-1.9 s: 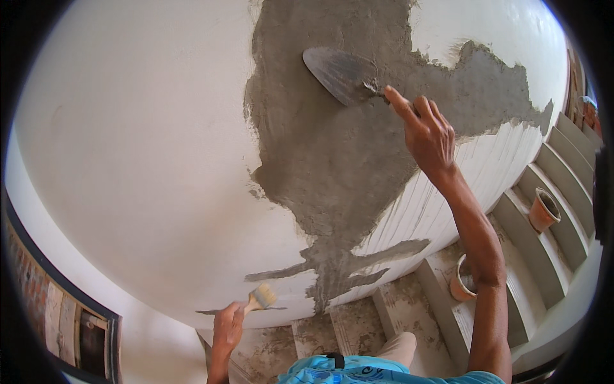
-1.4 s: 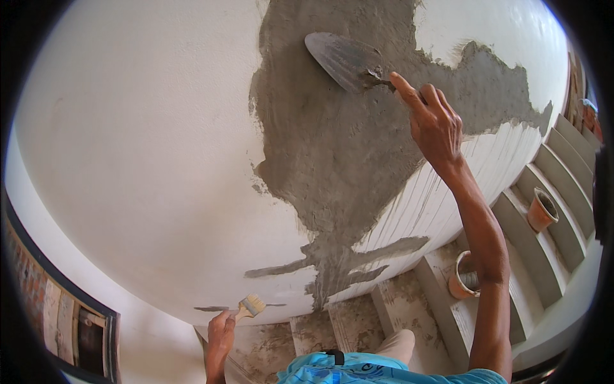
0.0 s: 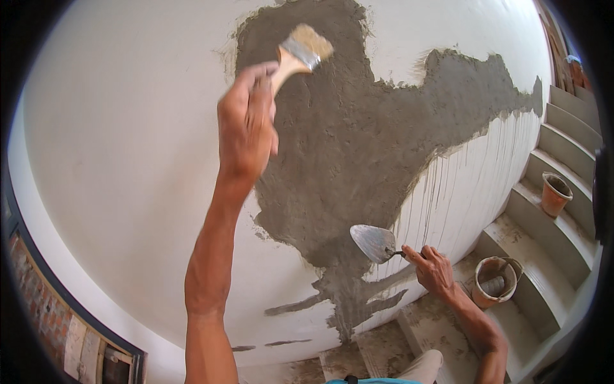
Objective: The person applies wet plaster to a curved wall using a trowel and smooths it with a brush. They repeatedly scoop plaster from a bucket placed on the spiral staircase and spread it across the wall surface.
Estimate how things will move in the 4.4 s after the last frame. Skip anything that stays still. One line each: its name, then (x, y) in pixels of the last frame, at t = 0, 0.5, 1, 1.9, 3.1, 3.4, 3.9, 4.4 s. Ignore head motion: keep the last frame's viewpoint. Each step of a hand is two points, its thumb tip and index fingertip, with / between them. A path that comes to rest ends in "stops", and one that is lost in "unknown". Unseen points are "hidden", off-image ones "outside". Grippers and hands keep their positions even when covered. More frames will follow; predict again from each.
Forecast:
metal trowel with wooden handle: (379, 246) (403, 250) (385, 88) (328, 57) (355, 150) (361, 129) (347, 131) (341, 162)
wooden paintbrush: (299, 55) (322, 111) (332, 157) (280, 348) (284, 355) (285, 360) (290, 357) (288, 362)
left hand: (266, 79)/(278, 74) (282, 129)/(295, 125) (306, 172)/(315, 170) (259, 351)/(266, 351) (262, 360)/(272, 358) (263, 362)/(272, 362) (269, 361)/(277, 361) (270, 366)/(274, 372)
right hand: (421, 264)/(405, 248) (442, 282)/(432, 258) (444, 139)/(428, 103) (407, 76)/(373, 58) (419, 162)/(394, 147) (417, 151)/(394, 134) (407, 154)/(383, 137) (399, 181)/(376, 167)

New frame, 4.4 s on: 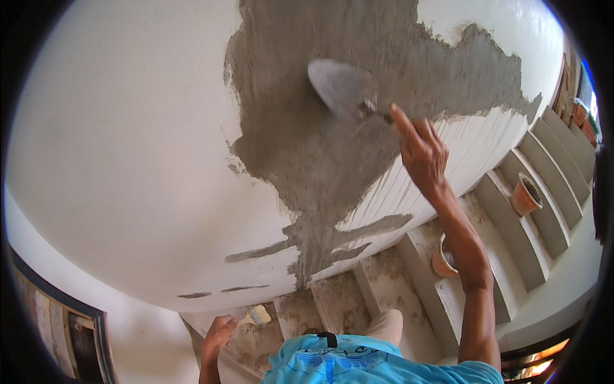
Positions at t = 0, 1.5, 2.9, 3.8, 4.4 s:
metal trowel with wooden handle: (347, 93) (423, 135) (360, 162) (403, 237) (385, 245)
wooden paintbrush: (253, 317) (251, 336) (251, 341) (402, 104) (383, 132)
left hand: (235, 322)/(239, 328) (246, 342)/(245, 345) (244, 344)/(243, 348) (389, 129)/(379, 133) (362, 156)/(356, 158)
right hand: (407, 131)/(392, 109) (423, 181)/(433, 173) (400, 194)/(402, 190) (400, 272)/(407, 268) (385, 279)/(392, 273)

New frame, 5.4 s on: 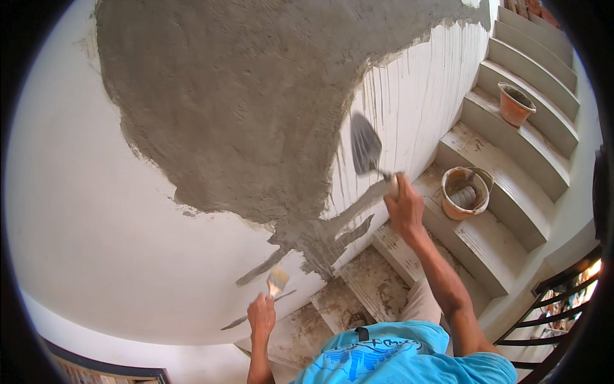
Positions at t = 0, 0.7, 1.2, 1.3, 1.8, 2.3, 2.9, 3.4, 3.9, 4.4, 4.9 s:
metal trowel with wooden handle: (367, 152) (302, 144) (294, 172) (297, 173) (296, 99) (371, 232) (371, 250) (374, 249) (376, 249) stops
wooden paintbrush: (275, 284) (284, 359) (285, 349) (286, 347) (277, 317) (258, 234) (248, 36) (250, 29) (252, 18) (260, 24) (248, 29)
left hand: (271, 294)/(267, 300) (279, 356)/(279, 360) (280, 353)/(281, 356) (279, 352)/(280, 355) (280, 351)/(282, 353) (239, 259)/(237, 254) (216, 30)/(210, 34) (219, 37)/(213, 40) (226, 30)/(219, 30) (230, 35)/(226, 38) (203, 39)/(201, 44)
right hand: (390, 192)/(395, 182) (348, 162)/(352, 159) (346, 175)/(345, 171) (348, 176)/(347, 172) (351, 129)/(353, 125) (383, 263)/(389, 256) (384, 279)/(389, 273) (386, 279)/(392, 274) stops

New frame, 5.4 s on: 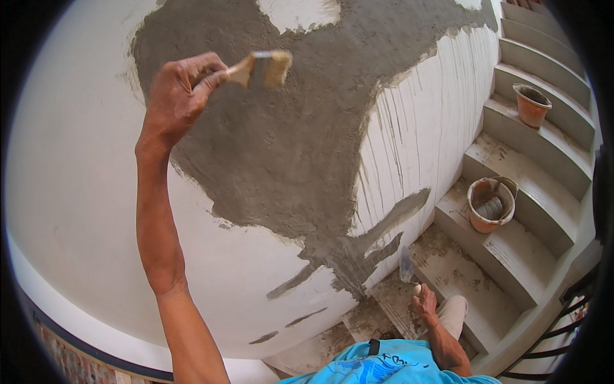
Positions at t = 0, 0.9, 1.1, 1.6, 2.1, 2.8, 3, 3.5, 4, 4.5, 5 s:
metal trowel with wooden handle: (407, 270) (408, 268) (411, 268) (411, 268) (412, 270) (414, 269) (415, 269) stops
wooden paintbrush: (259, 70) (211, 72) (216, 93) (293, 105) (304, 100) (280, 110) (322, 121) (314, 122) (239, 130) (249, 134) (254, 142)
left hand: (226, 74)/(224, 78) (202, 114)/(206, 113) (212, 133)/(223, 133) (290, 137)/(296, 141) (307, 132)/(317, 135) (300, 142)/(311, 139) (324, 151)/(334, 153) (318, 154)/(331, 154) (255, 175)/(241, 161) (265, 174)/(245, 162) (279, 175)/(259, 166)

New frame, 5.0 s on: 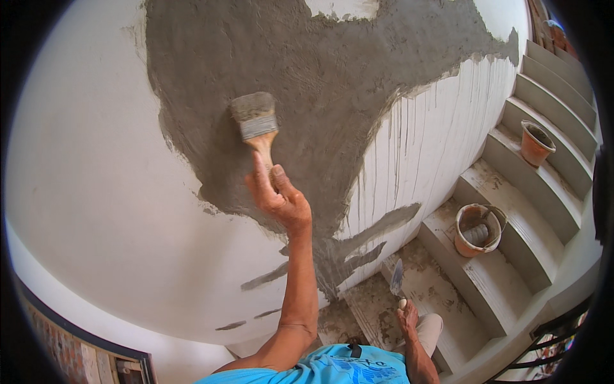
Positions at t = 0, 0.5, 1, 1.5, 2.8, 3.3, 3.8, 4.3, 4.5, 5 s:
metal trowel with wooden handle: (397, 282) (396, 282) (395, 281) (378, 167) (370, 102) (380, 110) (380, 123) (323, 177) (337, 132) (309, 153)
wooden paintbrush: (258, 127) (273, 98) (287, 96) (286, 251) (264, 361) (264, 362) (266, 364) (268, 366) (270, 368) (274, 374)
left hand: (279, 166)/(259, 153) (286, 144)/(269, 124) (290, 142)/(278, 120) (277, 286)/(271, 269) (272, 353)/(268, 349) (269, 358)/(266, 355) (268, 362)/(266, 361) (267, 369)/(266, 368) (267, 372)/(267, 371) (269, 381)/(269, 382)
right hand: (395, 312)/(405, 303) (396, 312)/(404, 305) (395, 311)/(403, 306) (390, 210)/(398, 200) (387, 151)/(396, 147) (392, 155)/(401, 151) (390, 168)/(399, 165) (357, 202)/(364, 197) (366, 173)/(373, 168) (352, 188)/(359, 179)

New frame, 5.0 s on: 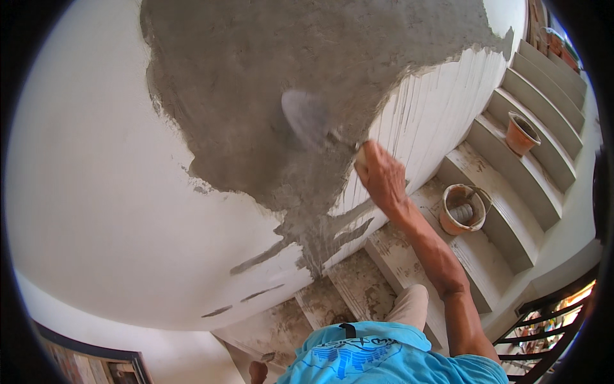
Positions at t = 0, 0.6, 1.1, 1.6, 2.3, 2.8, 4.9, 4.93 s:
metal trowel with wooden handle: (312, 123) (313, 117) (356, 126) (380, 228) (429, 271) (436, 274) (372, 237) (372, 239)
wooden paintbrush: (267, 358) (270, 356) (271, 357) (292, 294) (458, 206) hidden (368, 119) (365, 120)
left hand: (263, 367)/(262, 367) (265, 361)/(265, 369) (266, 359)/(265, 365) (285, 310)/(285, 310) (449, 206)/(448, 207) (456, 223)/(454, 222) (350, 153)/(347, 150) (351, 150)/(346, 146)
right hand: (357, 162)/(366, 152) (356, 156)/(363, 149) (383, 169)/(392, 164) (384, 256)/(391, 252) (421, 296)/(421, 286) (428, 297)/(427, 289) (382, 275)/(378, 261) (381, 278)/(377, 263)

